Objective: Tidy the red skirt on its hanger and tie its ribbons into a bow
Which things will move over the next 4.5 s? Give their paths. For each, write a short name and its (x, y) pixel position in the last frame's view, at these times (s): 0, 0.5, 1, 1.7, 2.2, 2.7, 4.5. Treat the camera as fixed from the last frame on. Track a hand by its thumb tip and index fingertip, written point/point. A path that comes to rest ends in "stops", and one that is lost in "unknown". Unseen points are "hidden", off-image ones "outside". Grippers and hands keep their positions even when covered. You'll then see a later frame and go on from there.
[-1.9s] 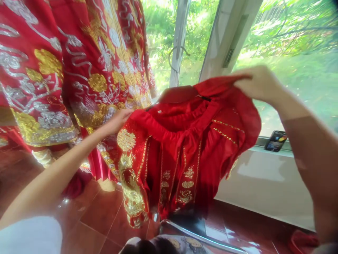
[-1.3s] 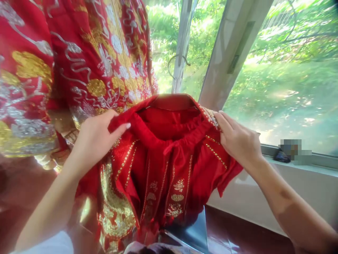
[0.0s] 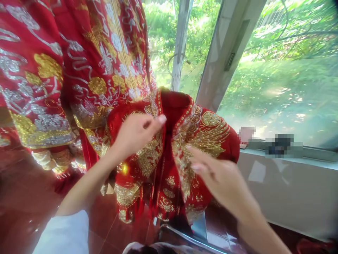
red jacket with gold phoenix embroidery: (172, 148) (175, 138) (177, 145) (175, 158) (172, 147) (179, 151) (172, 141)
left hand: (161, 116)/(148, 129) (164, 73)/(153, 88) (130, 116)/(127, 110) (114, 114)/(123, 121) (154, 171)/(144, 163) (183, 212)/(184, 217) (159, 210)/(157, 210)
right hand: (192, 153)/(188, 139) (193, 83)/(207, 96) (229, 120)/(217, 116) (235, 119)/(220, 127) (182, 166)/(196, 156) (182, 190)/(196, 163) (173, 208)/(174, 206)

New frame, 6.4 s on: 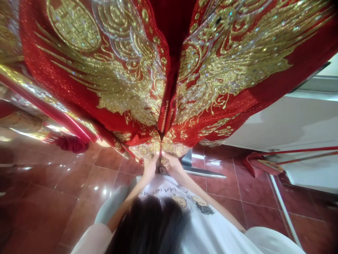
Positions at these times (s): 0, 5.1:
red jacket with gold phoenix embroidery: (169, 81) (178, 92)
left hand: (159, 151)/(153, 148) (86, 82)/(72, 71)

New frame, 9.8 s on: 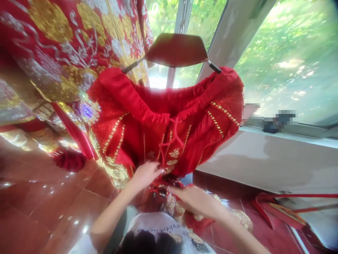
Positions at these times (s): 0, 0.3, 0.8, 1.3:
left hand: (162, 170)/(160, 170) (164, 130)/(171, 122) (160, 134)/(160, 120) (154, 130)/(155, 133)
right hand: (175, 193)/(172, 185) (179, 133)/(175, 116) (169, 167)/(161, 160) (163, 141)/(161, 148)

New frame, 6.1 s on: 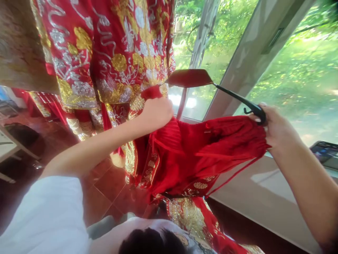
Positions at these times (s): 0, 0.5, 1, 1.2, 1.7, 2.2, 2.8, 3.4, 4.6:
red skirt with gold trim and ribbons: (187, 152) (195, 145) (203, 138) (184, 141) (193, 146) (202, 153) (204, 153) (189, 130) (182, 143)
left hand: (174, 111)/(168, 111) (245, 80)/(222, 95) (230, 82)/(220, 86) (217, 89)/(231, 79) (155, 82)/(148, 92) (155, 87)/(149, 99) (140, 88)/(145, 102) (157, 106)/(148, 94) (167, 137)/(164, 142)

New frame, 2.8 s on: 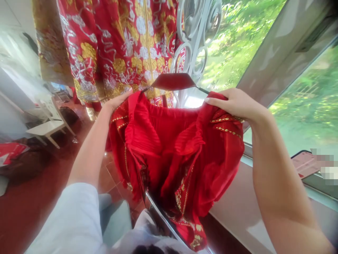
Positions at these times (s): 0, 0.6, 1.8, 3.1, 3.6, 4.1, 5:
red skirt with gold trim and ribbons: (174, 155) (159, 131) (172, 145) (181, 139) (183, 149) (180, 150) (178, 150)
left hand: (131, 89)/(136, 101) (137, 106)/(131, 95) (151, 135)/(148, 139) unknown
right hand: (205, 101)/(219, 108) (209, 109)/(218, 102) (161, 138)/(170, 148) unknown

